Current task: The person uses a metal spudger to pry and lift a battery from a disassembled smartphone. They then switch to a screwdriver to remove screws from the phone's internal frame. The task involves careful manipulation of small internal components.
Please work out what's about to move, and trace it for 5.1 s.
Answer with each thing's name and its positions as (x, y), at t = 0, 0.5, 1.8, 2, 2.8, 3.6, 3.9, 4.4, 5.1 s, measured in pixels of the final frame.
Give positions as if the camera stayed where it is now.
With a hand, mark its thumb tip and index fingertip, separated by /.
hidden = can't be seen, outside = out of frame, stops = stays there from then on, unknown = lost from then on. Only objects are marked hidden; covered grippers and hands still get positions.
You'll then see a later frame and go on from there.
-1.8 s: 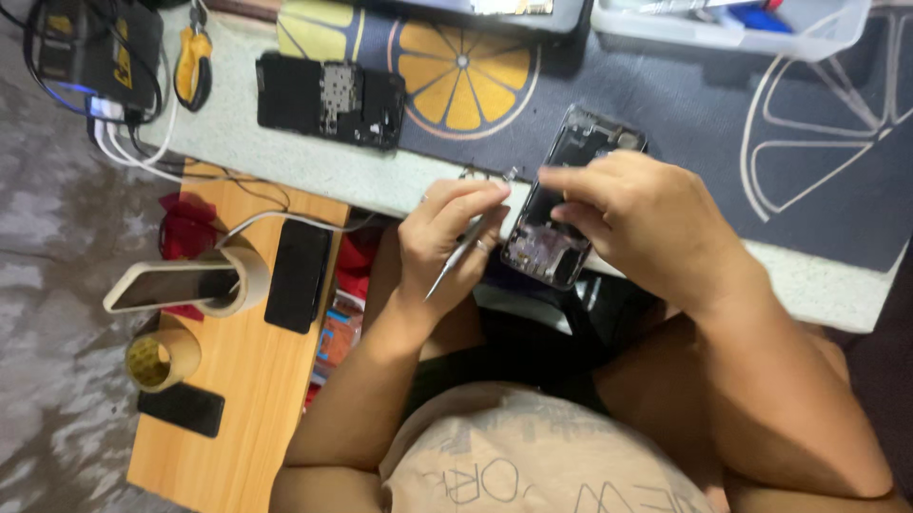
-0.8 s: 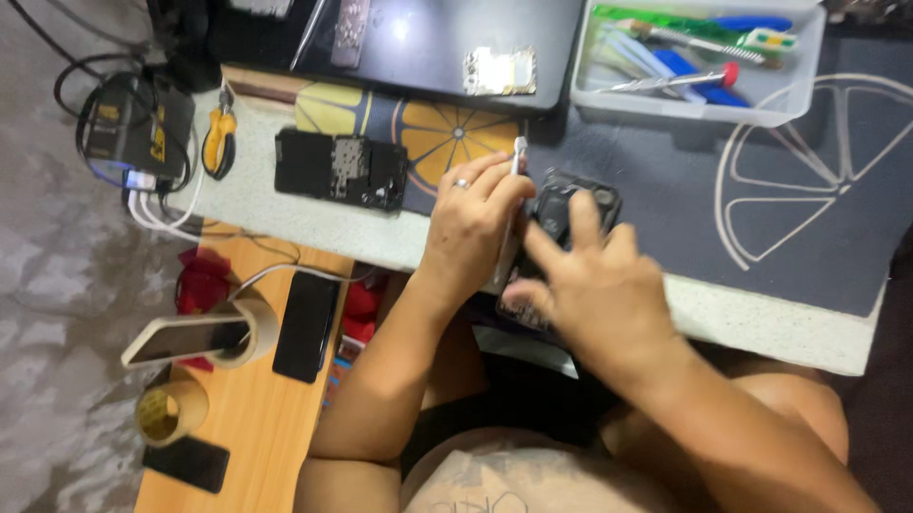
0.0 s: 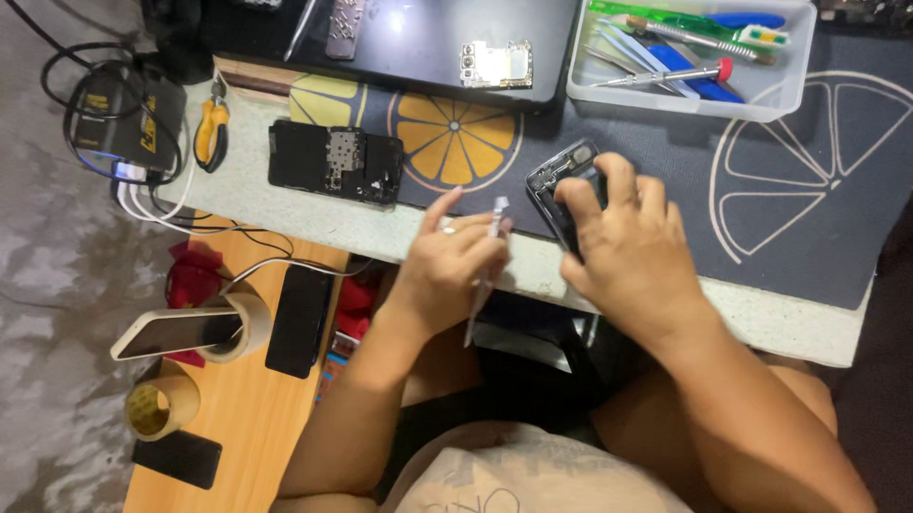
metal spudger: (485, 271) (485, 262) (502, 281) (484, 295) (461, 181) (559, 81) (647, 7) (621, 35) (552, 17)
opened smartphone with battery: (582, 214) (598, 210) (579, 206) (580, 203) (580, 198) (597, 194) (612, 196) stops
red-capped precision screwdriver: (666, 76) (666, 76) (666, 76) (666, 76) (666, 76) (666, 76) (666, 76) (666, 76) (693, 68)
left hand: (503, 253)/(500, 250) (502, 264)/(502, 258) (510, 262)/(512, 248) (488, 266)/(499, 255) (446, 155)/(452, 157) (566, 94)/(509, 103) (614, 22)/(600, 16) (578, 33)/(582, 22) (653, 47)/(648, 50)
right hand: (568, 251)/(565, 188) (599, 261)/(572, 169) (563, 218)/(553, 203) (565, 219)/(560, 201) (571, 236)/(565, 211) (549, 232)/(546, 190) (550, 226)/(552, 195) stops

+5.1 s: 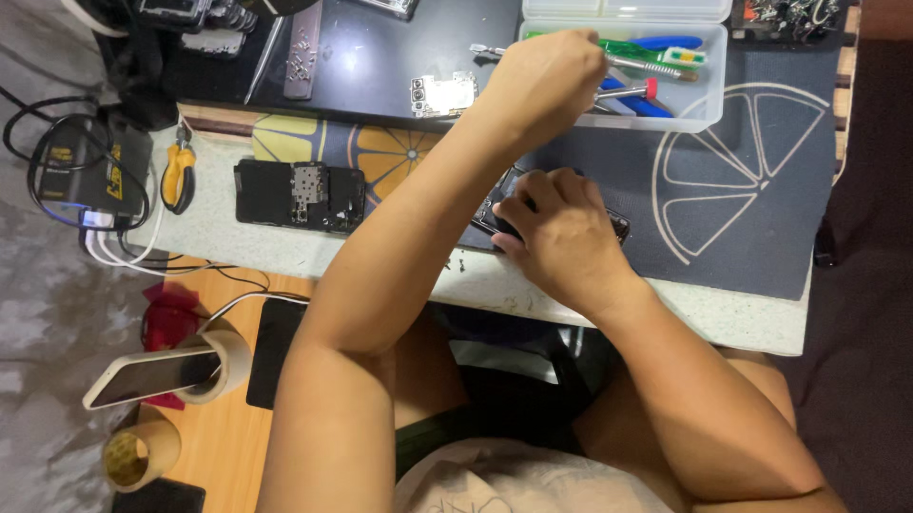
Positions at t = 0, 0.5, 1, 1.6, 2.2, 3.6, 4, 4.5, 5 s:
metal spudger: (488, 53) (530, 61) stops
opened smartphone with battery: (551, 214) (539, 220) (523, 226) (521, 225) (524, 228) (529, 228) stops
red-capped precision screwdriver: (616, 91) (464, 117) (385, 160) (428, 174) (442, 181) (460, 165) (461, 161) (452, 162) (463, 152)
left hand: (582, 74)/(578, 77) (491, 78)/(471, 36) (420, 178)/(335, 140) (445, 186)/(396, 148) (450, 189)/(416, 157) (459, 157)/(451, 125) (462, 158)/(450, 126) (475, 167)/(449, 133) (459, 166)/(445, 133)
right hand: (500, 246)/(503, 215) (490, 245)/(494, 206) (487, 264)/(479, 222) (483, 266)/(477, 225) (482, 268)/(479, 228) (484, 232)/(483, 213) (467, 197)/(473, 184) (466, 195)/(472, 183) (459, 194)/(465, 183)

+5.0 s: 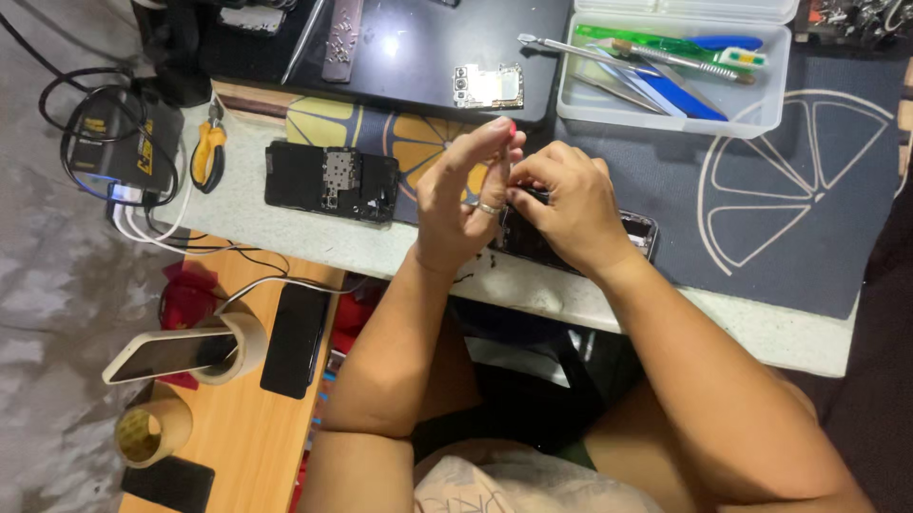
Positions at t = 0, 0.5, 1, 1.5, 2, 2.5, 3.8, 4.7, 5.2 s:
red-capped precision screwdriver: (509, 148) (499, 155) (495, 152) (479, 152) (437, 134) (551, 41) (506, 152) (445, 128) (471, 130)
left hand: (504, 162)/(496, 128) (512, 166)/(491, 130) (503, 161)/(485, 128) (493, 165)/(453, 126) (458, 148)/(402, 103) (523, 23)/(516, 31) (514, 135)/(526, 110) (433, 115)/(455, 96) (475, 132)/(491, 117)
right hand: (499, 191)/(505, 181) (501, 188)/(501, 176) (497, 186)/(502, 176) (496, 190)/(494, 163) (511, 186)/(511, 174) (595, 99)/(601, 95) (614, 99)/(614, 92) (526, 142)/(523, 142) (517, 184)/(519, 182)

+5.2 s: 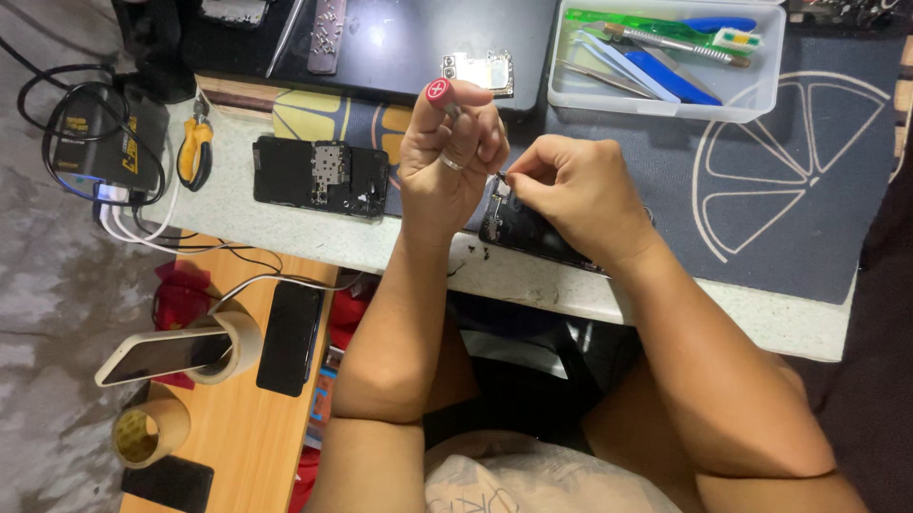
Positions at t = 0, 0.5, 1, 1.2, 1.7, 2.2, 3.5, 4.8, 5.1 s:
opened smartphone with battery: (562, 228) (562, 228) (562, 228) (562, 228) (562, 228) (562, 228) (550, 208) stops
red-capped precision screwdriver: (456, 117) (468, 128) (458, 119) (462, 119) (467, 125) (472, 123) (449, 174) (502, 142) (496, 130)
left hand: (460, 119)/(476, 103) (475, 130)/(480, 114) (452, 124)/(446, 91) (461, 123)/(453, 92) (467, 124)/(456, 98) (468, 120)/(464, 105) (463, 181)/(416, 168) (507, 144)/(502, 113) (516, 141)/(493, 108)
right hand: (506, 173)/(508, 171) (514, 164)/(504, 163) (547, 150)/(540, 141) (539, 153)/(532, 134) (531, 149)/(521, 124) (539, 147)/(532, 134) (522, 246)/(530, 155) stops

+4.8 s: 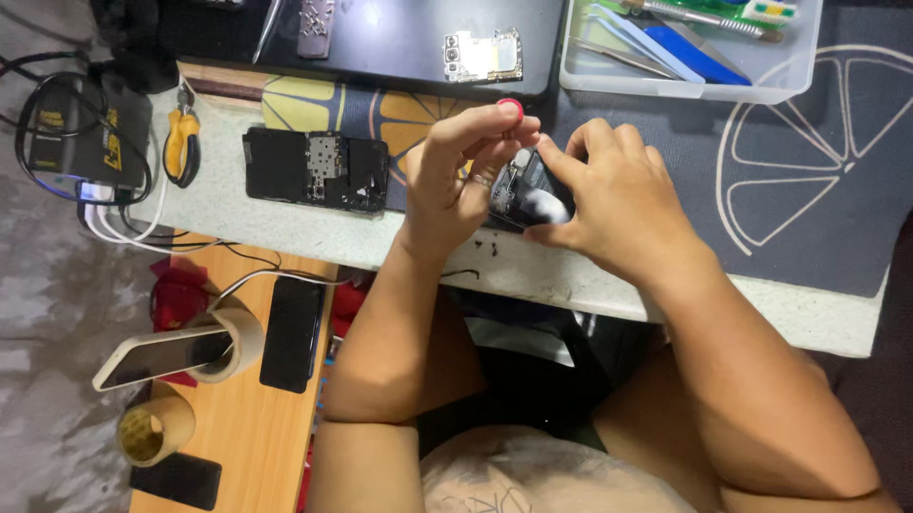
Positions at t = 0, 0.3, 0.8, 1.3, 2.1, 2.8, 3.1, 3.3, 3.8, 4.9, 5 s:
red-capped precision screwdriver: (509, 131) (502, 118) (509, 130) (518, 125) (504, 125) (500, 131) stops
left hand: (515, 133)/(509, 99) (524, 129)/(499, 94) (529, 142)/(505, 102) (527, 137)/(508, 94) (511, 137)/(495, 97) (522, 138)/(498, 98) (513, 134)/(492, 94) (508, 131)/(482, 97) (511, 131)/(485, 95) (511, 132)/(489, 100) (513, 133)/(492, 101)
right hand: (531, 240)/(538, 146) (532, 235)/(539, 144) (531, 239)/(536, 146) (528, 243)/(540, 144) (535, 203)/(540, 145) (533, 183)/(534, 144) (528, 189)/(531, 170) stops

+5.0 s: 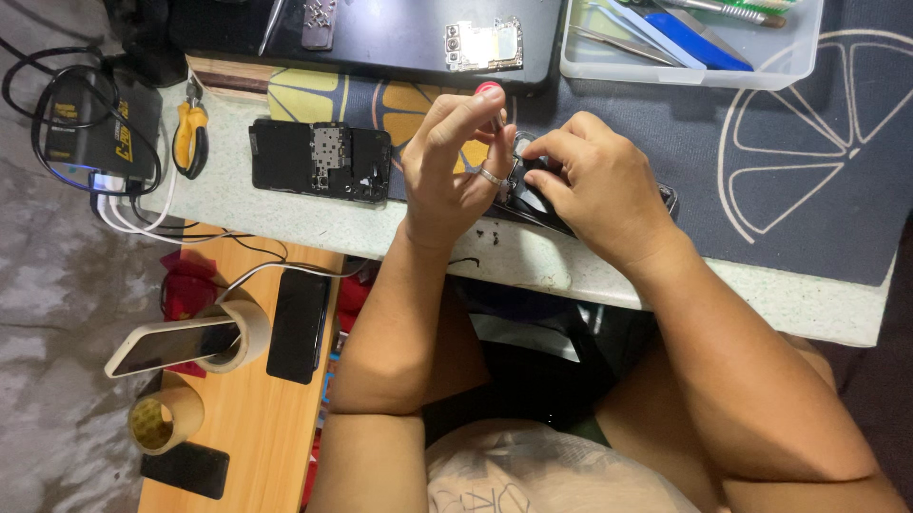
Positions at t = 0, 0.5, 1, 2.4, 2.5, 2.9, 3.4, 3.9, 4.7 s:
red-capped precision screwdriver: (496, 115) (485, 118) (490, 113) (480, 110) (478, 108) (479, 121) (492, 120) (498, 122) (519, 123)
left hand: (514, 121)/(491, 88) (506, 122)/(475, 90) (511, 120)/(482, 83) (503, 123)/(452, 75) (502, 122)/(448, 74) (498, 125)/(463, 92) (514, 124)/(481, 91) (518, 125)/(489, 94) (517, 136)/(511, 99)

